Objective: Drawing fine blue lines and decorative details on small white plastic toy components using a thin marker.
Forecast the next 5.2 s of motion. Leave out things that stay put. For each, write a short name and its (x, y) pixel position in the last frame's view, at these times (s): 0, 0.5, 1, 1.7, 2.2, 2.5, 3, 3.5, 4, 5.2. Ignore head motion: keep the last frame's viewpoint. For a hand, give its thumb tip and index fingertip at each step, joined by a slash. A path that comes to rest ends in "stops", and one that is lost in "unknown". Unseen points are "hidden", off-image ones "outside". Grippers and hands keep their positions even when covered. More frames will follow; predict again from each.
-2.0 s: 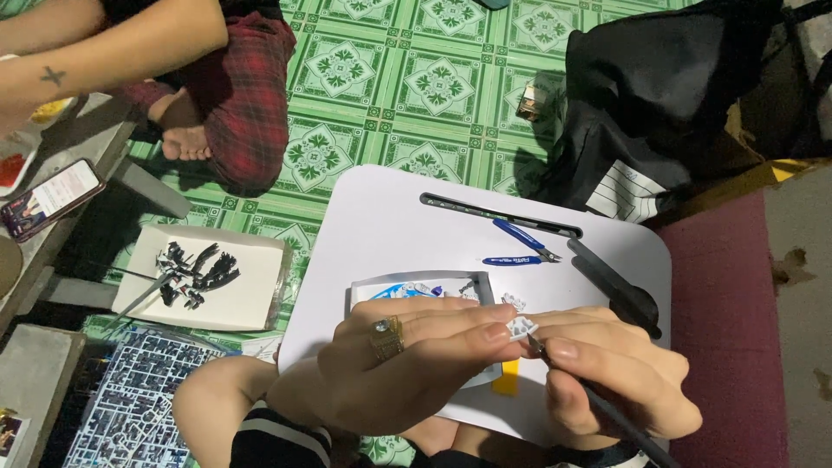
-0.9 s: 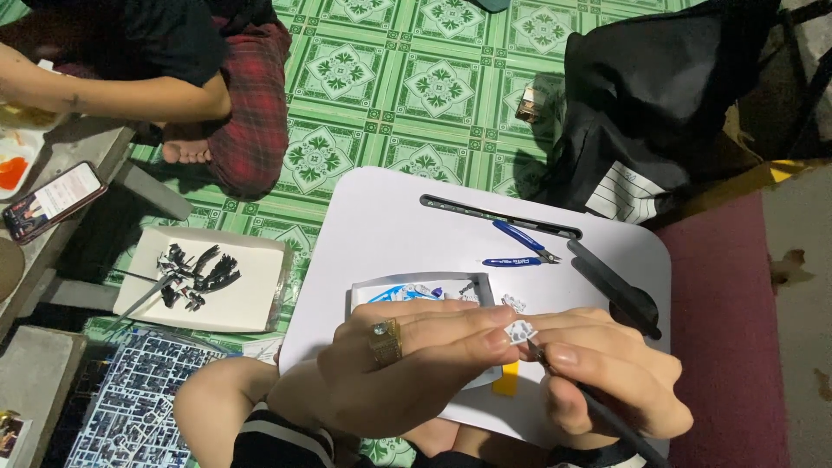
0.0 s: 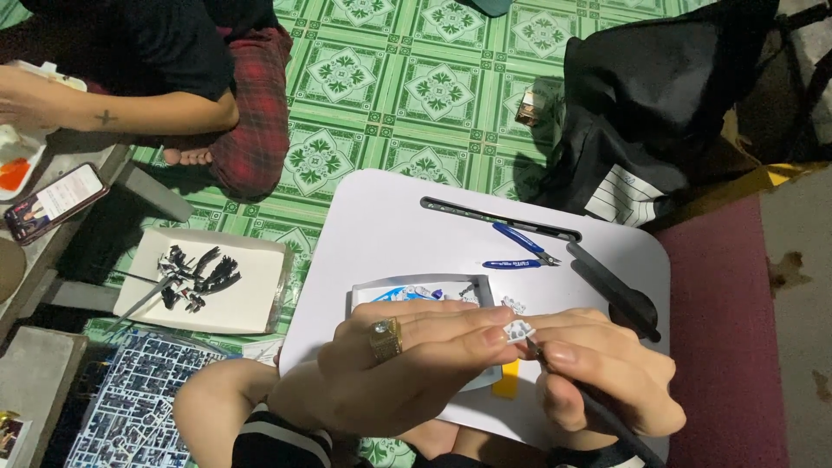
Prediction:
thin black pen-like tool: (601, 411) (599, 411) (599, 411) (602, 411) (597, 413) (597, 413) (597, 413) (595, 412) (596, 412) (609, 389)
left hand: (502, 369)/(504, 339) (507, 374)/(506, 344) (494, 358)/(506, 343) (496, 360)/(507, 341) (512, 375)/(509, 343) (506, 374)/(508, 343) (505, 389)/(508, 346) (495, 381)/(504, 346) (505, 420)/(505, 348) (508, 415)/(514, 352)
right hand: (552, 381)/(555, 348) (552, 383)/(553, 351) (549, 384)/(551, 351) (553, 383)/(557, 349) (549, 383)/(555, 354) (553, 383)/(555, 354) (549, 387)/(547, 355) (548, 380)/(552, 353) (547, 378)/(550, 354) (524, 364)/(555, 327)

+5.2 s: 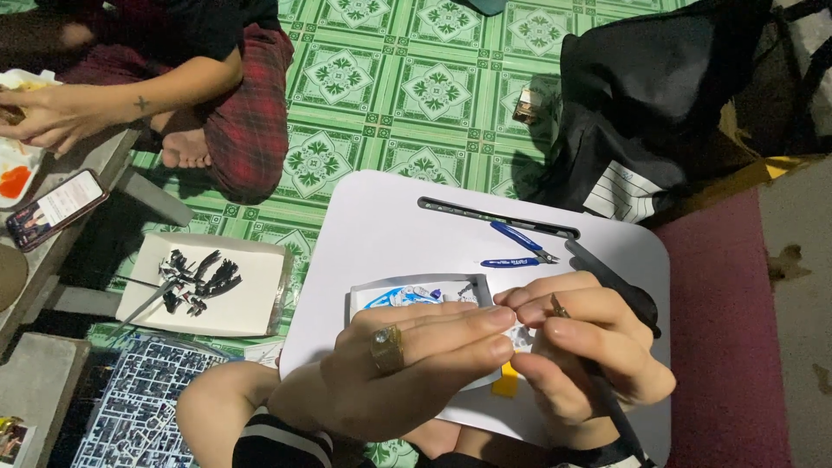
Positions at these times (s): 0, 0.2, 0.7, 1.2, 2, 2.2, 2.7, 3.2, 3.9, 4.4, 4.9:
thin black pen-like tool: (602, 386) (609, 378) (630, 401) (605, 410) (596, 406) (597, 404) (596, 402) (592, 401) (590, 402) (579, 417) (617, 365)
left hand: (502, 413)/(506, 350) (496, 378)/(509, 351) (497, 394)/(495, 348) (489, 372)/(495, 341) (494, 392)/(490, 338) (497, 406)/(490, 331) (501, 386)/(495, 328) (491, 359)/(491, 331) (497, 371)/(500, 336) (497, 413)/(491, 338) (485, 427)/(514, 338)
right hand: (518, 362)/(548, 325) (530, 346)/(555, 328) (605, 386)/(590, 335) (552, 390)/(554, 358) (537, 371)/(544, 348) (536, 369)/(542, 346) (534, 362)/(541, 340) (538, 369)/(547, 339) (528, 368)/(531, 344) (527, 375)/(551, 356) (550, 338)/(566, 328)

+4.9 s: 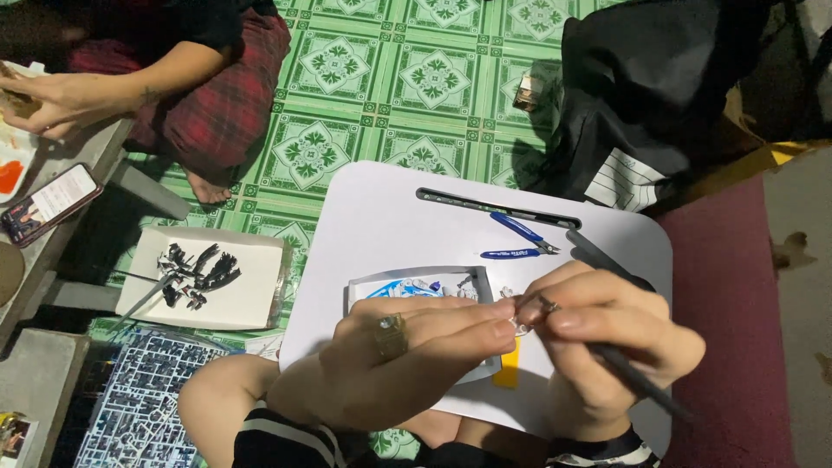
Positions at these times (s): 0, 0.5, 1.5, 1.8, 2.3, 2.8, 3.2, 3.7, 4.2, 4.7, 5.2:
thin black pen-like tool: (615, 360) (627, 365) (610, 411) (603, 402) (596, 406) (596, 408) (596, 408) (595, 406) (598, 410) (598, 410) (591, 410)
left hand: (482, 423)/(507, 334) (495, 355)/(489, 327) (502, 346)/(511, 333) (512, 361)/(492, 336) (501, 367)/(488, 351) (500, 362)/(486, 348) (496, 364)/(486, 349) (498, 367)/(491, 350) (499, 359)/(494, 347) (493, 360)/(489, 348) (492, 361)/(486, 344)
right hand: (547, 333)/(563, 323) (586, 338)/(575, 311) (577, 383)/(582, 348) (548, 384)/(552, 350) (534, 385)/(544, 350) (531, 377)/(540, 351) (528, 375)/(537, 349) (543, 390)/(546, 351) (533, 386)/(542, 356) (531, 379)/(536, 354) (527, 380)/(529, 356)

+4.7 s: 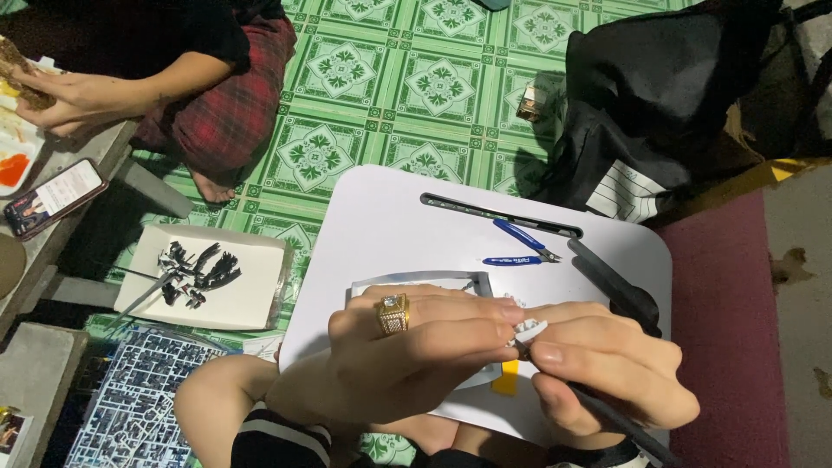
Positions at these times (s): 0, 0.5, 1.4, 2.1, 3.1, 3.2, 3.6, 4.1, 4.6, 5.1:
small white plastic toy part: (529, 331) (528, 334) (529, 334) (529, 335) (520, 334) (531, 336) (539, 334) (525, 333) (518, 322) (495, 319)
thin black pen-like tool: (606, 411) (599, 411) (599, 410) (598, 409) (612, 395) (621, 390) (625, 389) (619, 402) (602, 397) (604, 390)
left hand: (503, 358)/(502, 346) (503, 359)/(499, 342) (506, 363)/(498, 343) (506, 361)/(498, 340) (489, 352)/(485, 322) (464, 326)/(463, 301) (521, 364)/(503, 322) (509, 339)/(503, 322) (502, 351)/(493, 328) (487, 337)/(468, 323)
right hand: (539, 379)/(544, 355) (534, 380)/(537, 356) (535, 379)/(546, 354) (535, 386)/(540, 358) (540, 364)/(555, 351) (554, 363)/(573, 349) (557, 349)/(591, 341) (594, 368)/(579, 329) (541, 390)/(545, 351) (533, 382)/(527, 350)

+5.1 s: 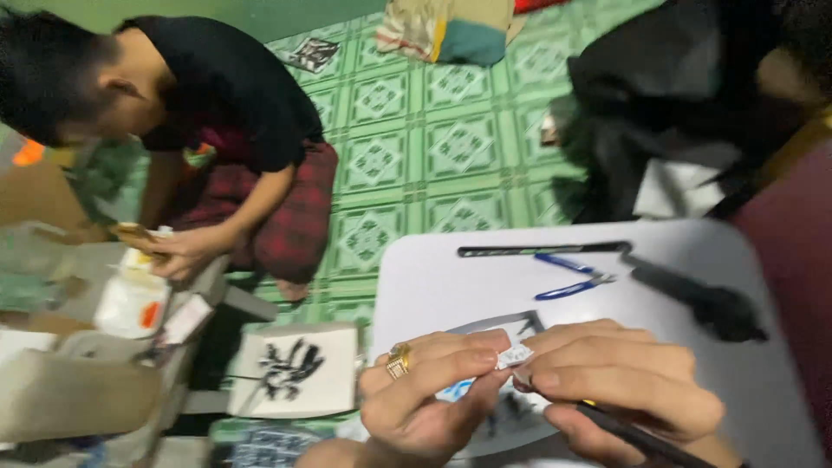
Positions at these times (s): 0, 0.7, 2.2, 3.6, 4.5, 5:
small white plastic toy part: (514, 356) (533, 356) (565, 343) stops
thin black pen-like tool: (618, 426) (592, 442) (625, 431) (614, 425) stops
left hand: (505, 373)/(489, 359) (507, 372)/(516, 354) (543, 361)/(541, 345) (543, 367)/(536, 346) (544, 377)/(550, 363) (541, 388)/(548, 368)
right hand: (550, 418)/(544, 386) (576, 420)/(572, 389) (563, 399)/(571, 377) (554, 384)/(575, 365) stops

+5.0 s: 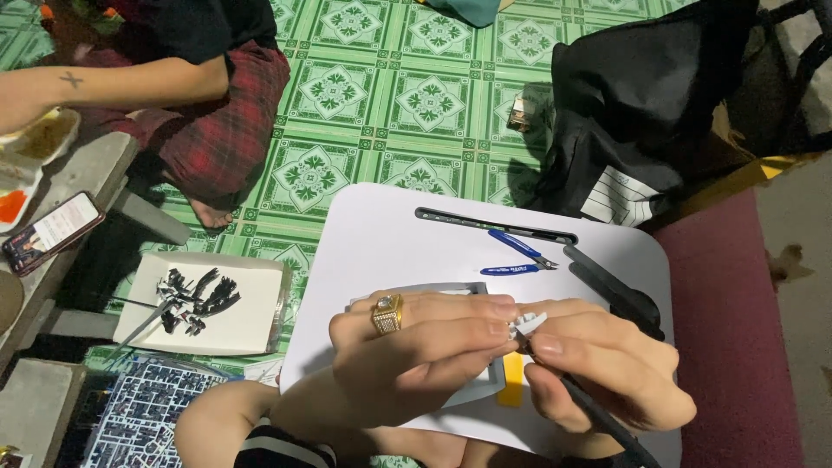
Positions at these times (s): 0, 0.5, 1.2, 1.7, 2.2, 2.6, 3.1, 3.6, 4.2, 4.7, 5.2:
thin black pen-like tool: (588, 404) (605, 417) (610, 401) (613, 412) (630, 422) (609, 394) (626, 393) (612, 399) (599, 398) (600, 399) (601, 392)
left hand: (502, 374)/(506, 351) (504, 352)/(494, 335) (508, 348)/(497, 329) (512, 347)/(509, 324) (497, 340)/(496, 316) (505, 347)/(504, 324) (511, 345)/(512, 321) (507, 346)/(504, 324) (505, 339)/(499, 321) stops
right hand: (528, 368)/(548, 346) (551, 391)/(552, 353) (533, 360)/(560, 344) (541, 359)/(569, 358) (594, 407)/(615, 367) (555, 375)/(567, 347) (579, 381)/(565, 353) (569, 377)/(568, 349) (555, 376)/(555, 347) (551, 380)/(549, 348) (552, 377)/(544, 353)

